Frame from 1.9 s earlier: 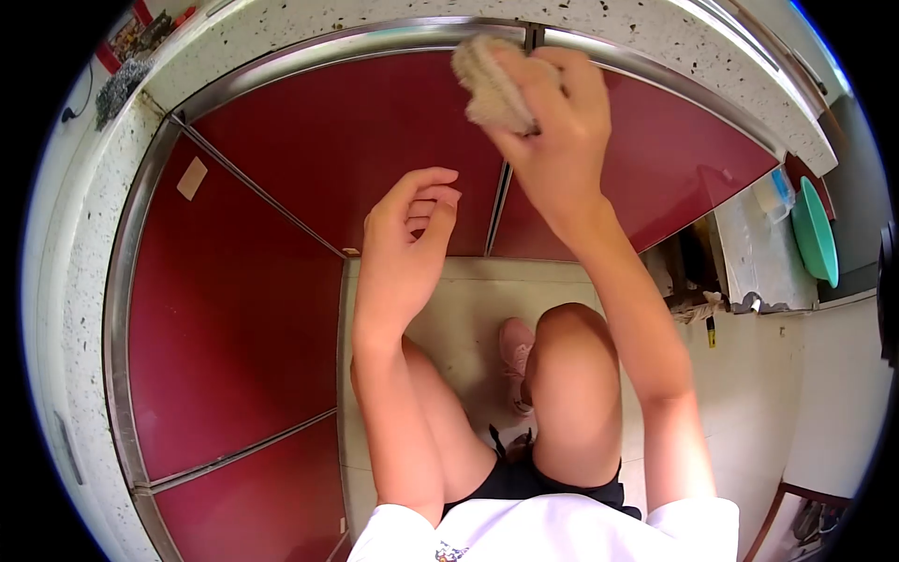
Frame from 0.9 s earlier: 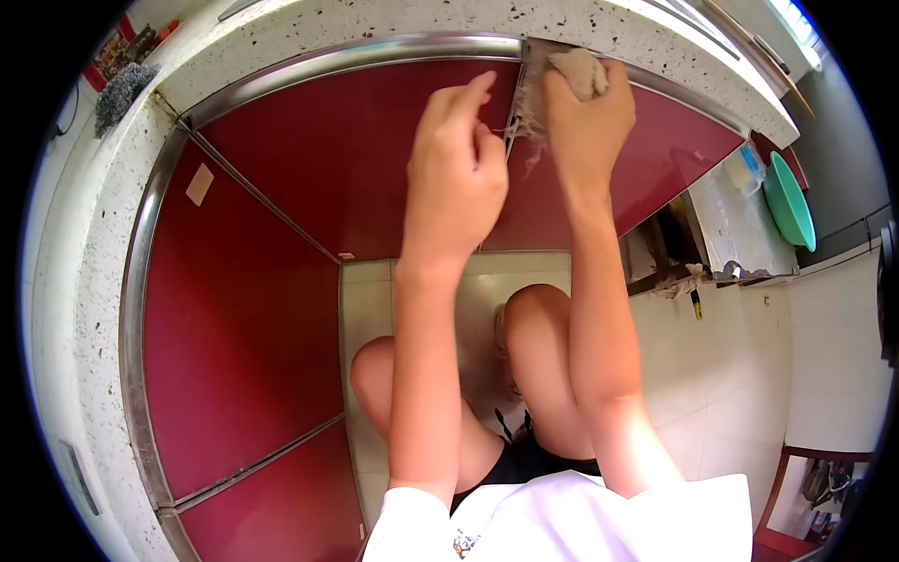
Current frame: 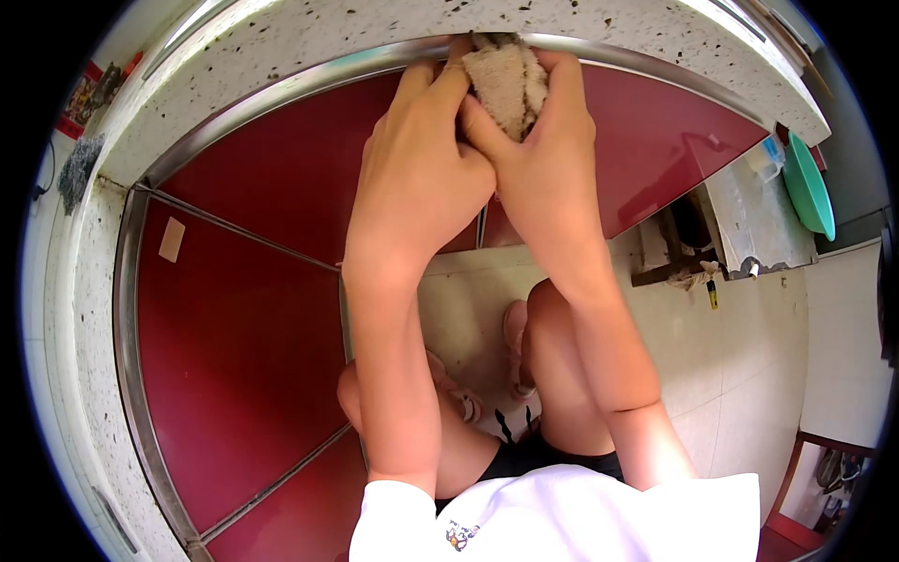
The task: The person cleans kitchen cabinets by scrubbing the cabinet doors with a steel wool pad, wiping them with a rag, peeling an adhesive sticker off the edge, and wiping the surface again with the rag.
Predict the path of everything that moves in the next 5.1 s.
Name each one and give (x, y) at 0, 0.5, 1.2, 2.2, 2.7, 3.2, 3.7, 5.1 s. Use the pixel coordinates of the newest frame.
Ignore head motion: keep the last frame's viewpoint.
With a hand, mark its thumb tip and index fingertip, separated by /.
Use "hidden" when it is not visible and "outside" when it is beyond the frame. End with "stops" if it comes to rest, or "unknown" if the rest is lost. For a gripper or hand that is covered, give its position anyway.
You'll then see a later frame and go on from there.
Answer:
beige frayed rag: (504, 84) (498, 87) (552, 102) (492, 76) (335, 103) (189, 174) (138, 223) (445, 136)
left hand: (461, 126)/(472, 65) (454, 132)/(463, 63) (498, 165)/(509, 68) (459, 130)/(449, 58) (327, 159)/(304, 98) (204, 251)/(188, 202) (157, 279)/(156, 236) (446, 168)/(395, 130)
right hand: (468, 105)/(518, 61) (465, 109)/(493, 62) (518, 128)/(549, 73) (469, 101)/(487, 44) (321, 129)/(320, 76) (189, 190)/(175, 158) (146, 228)/(132, 214) (456, 142)/(506, 78)

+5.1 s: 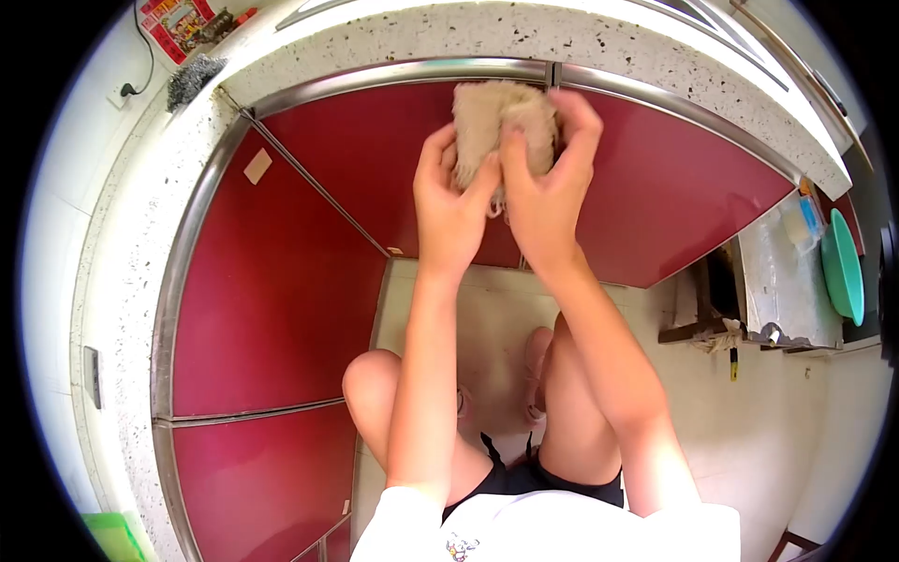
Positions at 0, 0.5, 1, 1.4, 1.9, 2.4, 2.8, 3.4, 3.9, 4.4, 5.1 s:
beige frayed rag: (501, 129) (493, 98) (410, 105) (489, 101) (446, 98) (364, 106) (329, 123) (398, 106) (304, 120) (243, 135) (372, 100)
left hand: (499, 153)/(467, 121) (501, 115)/(470, 87) (416, 118)/(400, 103) (494, 123)/(474, 94) (440, 115)/(429, 92) (355, 123)/(349, 106) (335, 140)/(325, 127) (404, 133)/(399, 109) (304, 146)/(309, 117) (249, 158)/(250, 128) (358, 126)/(359, 94)
right hand: (508, 133)/(550, 94) (517, 130)/(521, 85) (437, 117)/(449, 79) (518, 116)/(529, 81) (465, 104)/(484, 77) (376, 112)/(396, 98) (350, 130)/(356, 96) (420, 115)/(421, 76) (316, 122)/(330, 108) (255, 142)/(270, 127) (386, 100)/(402, 73)

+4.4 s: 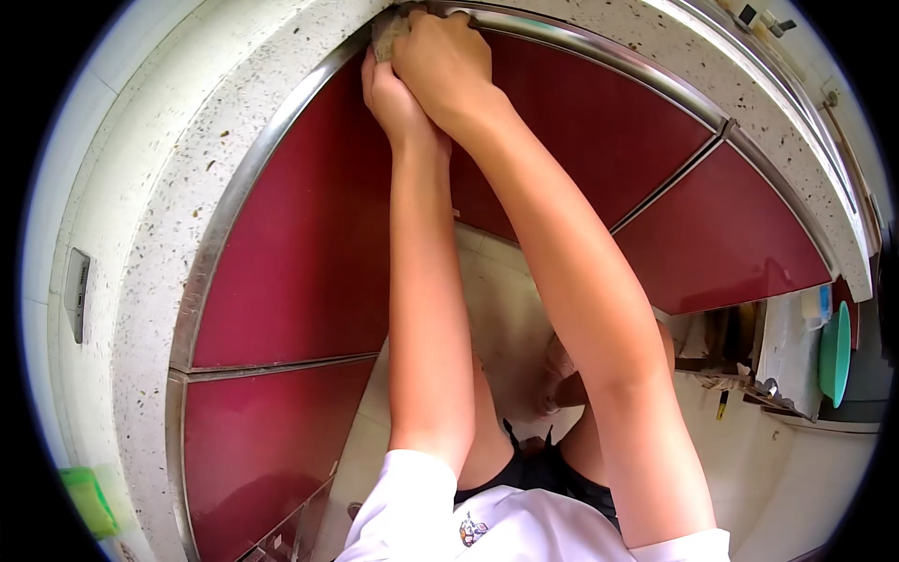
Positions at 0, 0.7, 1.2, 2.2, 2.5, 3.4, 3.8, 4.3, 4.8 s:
beige frayed rag: (389, 30) (588, 69) (383, 29) (592, 107) (630, 220) (645, 168) (626, 179) (650, 208) (613, 204)
left hand: (394, 57)/(398, 26) (573, 87)/(569, 54) (400, 58)/(405, 35) (591, 135)/(587, 102) (608, 249)/(601, 198) (617, 193)/(611, 157) (602, 194)/(599, 152) (631, 403)/(630, 402) (584, 482)/(584, 478)
right hand: (403, 43)/(420, 35) (613, 80)/(616, 59) (386, 49)/(405, 44) (614, 131)/(594, 102) (641, 225)/(605, 198) (667, 183)/(649, 153) (669, 170)/(627, 154) (675, 177)/(653, 163) (621, 189)/(609, 175)

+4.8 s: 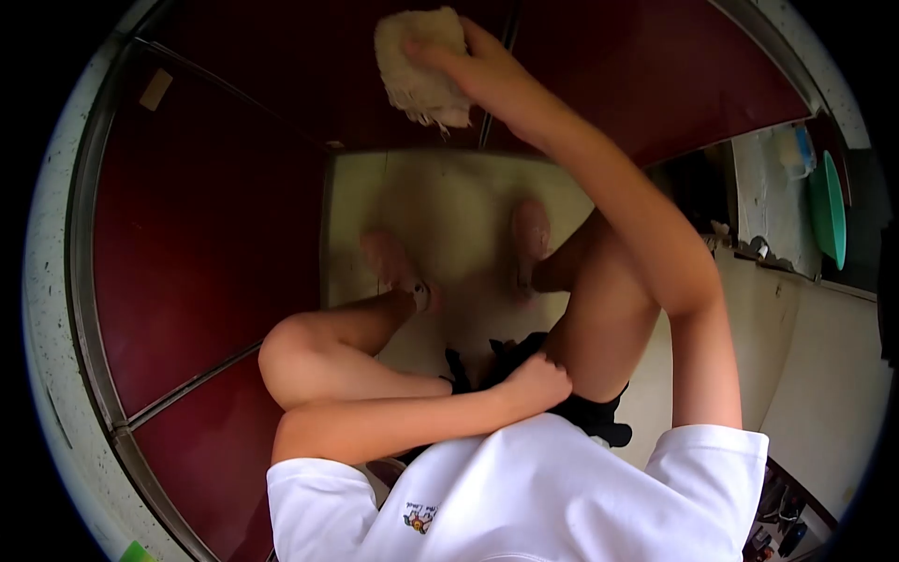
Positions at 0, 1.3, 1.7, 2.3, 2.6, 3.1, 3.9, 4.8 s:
beige frayed rag: (423, 67) (456, 84) (433, 104) (413, 111) (422, 113) (402, 136) (397, 73) (431, 17)
left hand: (549, 394)/(548, 390) (552, 418)/(549, 420) (553, 425)/(547, 426) (540, 410)/(545, 403) (538, 401)/(551, 391) (541, 392)/(543, 387) (499, 258)/(474, 261) (464, 289)/(453, 283)
right hand: (408, 46)/(415, 37) (437, 73)/(452, 64) (418, 104)/(427, 83) (403, 124)/(408, 95) (409, 121)/(416, 95) (391, 150)/(394, 119) (398, 92)/(391, 43) (446, 41)/(415, 20)

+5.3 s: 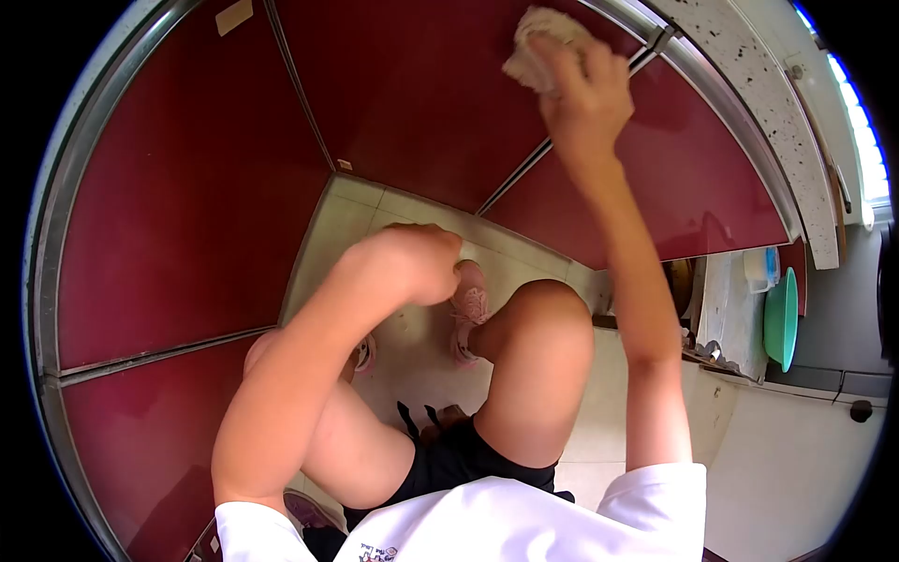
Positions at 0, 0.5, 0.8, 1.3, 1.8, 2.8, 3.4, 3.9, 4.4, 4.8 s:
beige frayed rag: (542, 49) (602, 50) (508, 158) (533, 163) (640, 65) (494, 132) (524, 112) (685, 228) (636, 242) (632, 242)
left hand: (439, 272)/(441, 259) (446, 244)/(447, 220) (442, 274)/(446, 252) (440, 268)/(442, 251) (454, 276)/(455, 258) (475, 287)/(471, 279) (454, 277)/(454, 257) (511, 140)/(545, 76) (524, 141)/(552, 66) (521, 129)/(551, 58)
right hand: (548, 71)/(532, 47) (588, 77)/(573, 53) (509, 174)/(510, 165) (530, 174)/(536, 164) (610, 79)/(633, 57) (511, 152)/(501, 134) (537, 133)/(531, 106) (648, 236)/(703, 196) (619, 252)/(646, 210) (613, 252)/(640, 209)

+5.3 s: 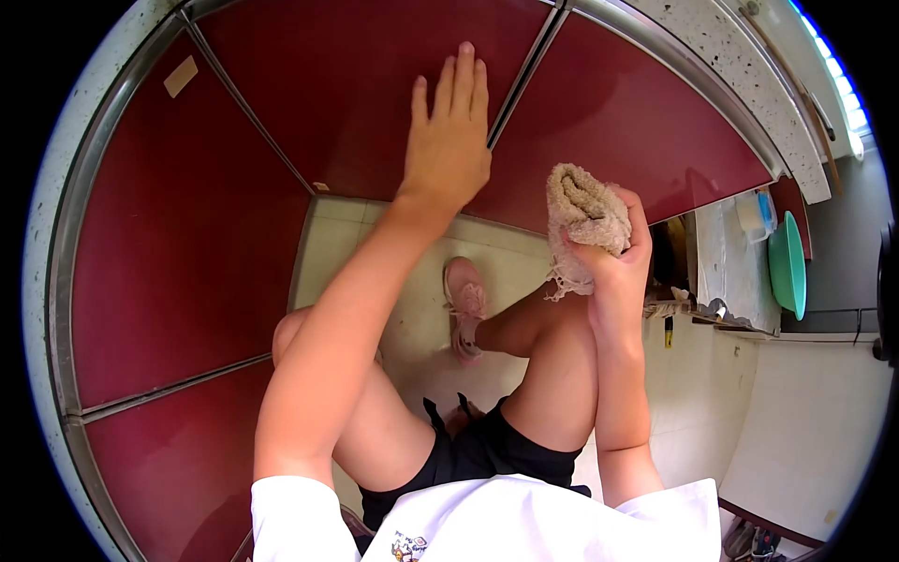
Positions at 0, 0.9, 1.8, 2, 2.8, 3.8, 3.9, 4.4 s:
beige frayed rag: (586, 222) (587, 220) hidden (297, 11) (311, 11) (240, 120) (191, 53) (324, 161)
left hand: (476, 141)/(481, 67) (484, 131)/(474, 56) (489, 167)/(486, 107) (448, 241)/(442, 220) (354, 285)/(354, 264) (300, 294)/(290, 270) (295, 295)/(286, 272) (312, 290)/(302, 270)

